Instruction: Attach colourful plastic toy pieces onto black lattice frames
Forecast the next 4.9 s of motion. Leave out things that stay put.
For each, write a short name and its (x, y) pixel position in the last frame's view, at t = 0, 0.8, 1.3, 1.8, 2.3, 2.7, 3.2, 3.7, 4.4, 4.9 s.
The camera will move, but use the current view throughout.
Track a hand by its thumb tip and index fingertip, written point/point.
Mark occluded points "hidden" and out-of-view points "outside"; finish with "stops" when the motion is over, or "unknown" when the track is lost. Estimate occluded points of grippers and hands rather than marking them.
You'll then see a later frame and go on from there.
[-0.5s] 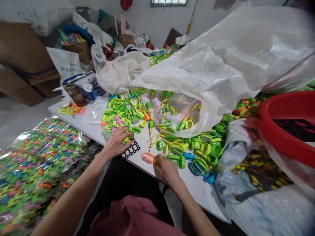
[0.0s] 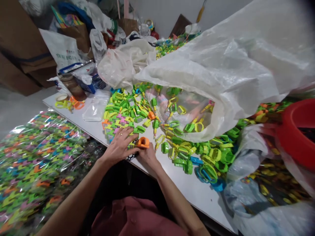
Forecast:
black lattice frame with toy watches: (123, 140) (121, 139) (120, 138) (122, 136) (124, 137) (121, 138) (119, 139) (117, 134) stops
orange toy watch: (143, 142) (135, 140) (133, 139) (129, 136) stops
orange toy watch: (151, 115) (151, 115) (151, 115) (151, 115) (151, 115) (151, 115) (151, 115) (151, 115) (146, 163) (111, 154)
yellow toy watch: (147, 123) (147, 123) (147, 123) (145, 122) (140, 139) (141, 135) (138, 137) (136, 135) (130, 130) (130, 130)
left hand: (138, 148)/(138, 137) (136, 142)/(135, 134) (137, 141)/(133, 136) (135, 134)/(135, 133) (138, 131)/(136, 123) (139, 140)/(136, 133) (140, 142)/(138, 131) (137, 133)/(136, 130) (139, 163)/(144, 162) (117, 154)/(115, 159)
right hand: (136, 148)/(134, 147) (132, 146)/(130, 144) (132, 146)/(130, 143) (145, 127)/(142, 126) (147, 135)/(143, 135) (149, 138)/(149, 138) (135, 143)/(134, 142) (141, 131)/(139, 129) (153, 151)/(152, 151) (152, 132)/(152, 128)

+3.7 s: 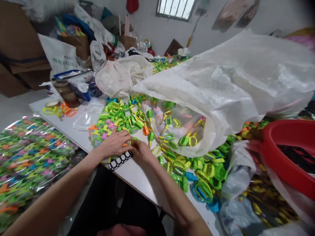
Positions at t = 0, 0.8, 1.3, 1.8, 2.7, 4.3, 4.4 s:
orange toy watch: (146, 130) (140, 179) (101, 168) (110, 164) hidden hidden hidden
green toy watch: hidden (151, 139) (149, 141) (138, 156) (138, 158) hidden hidden
yellow toy watch: hidden hidden hidden (154, 154) (154, 154) (132, 154) (131, 154)
left hand: (132, 144)/(131, 141) (133, 178)/(138, 177) (109, 168)/(106, 173) (111, 168)/(109, 172) (117, 151)/(122, 145) (123, 146)/(126, 144) (123, 147)/(125, 144)
right hand: (136, 142)/(134, 140) (148, 166)/(147, 165) (147, 144)/(147, 139) (127, 164)/(128, 163) (124, 163)/(126, 162) (127, 160)/(128, 156) unknown

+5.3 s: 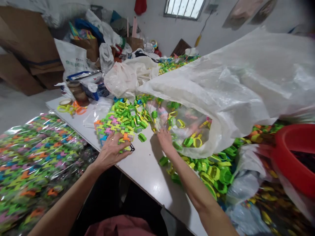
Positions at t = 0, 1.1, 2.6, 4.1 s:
black lattice frame with toy watches: (116, 138) (116, 136) (115, 137) (141, 156)
green toy watch: hidden (156, 139) hidden (166, 166)
left hand: (129, 148)/(131, 142) (134, 150)/(133, 139) (136, 150)/(134, 135) (158, 186)/(166, 172)

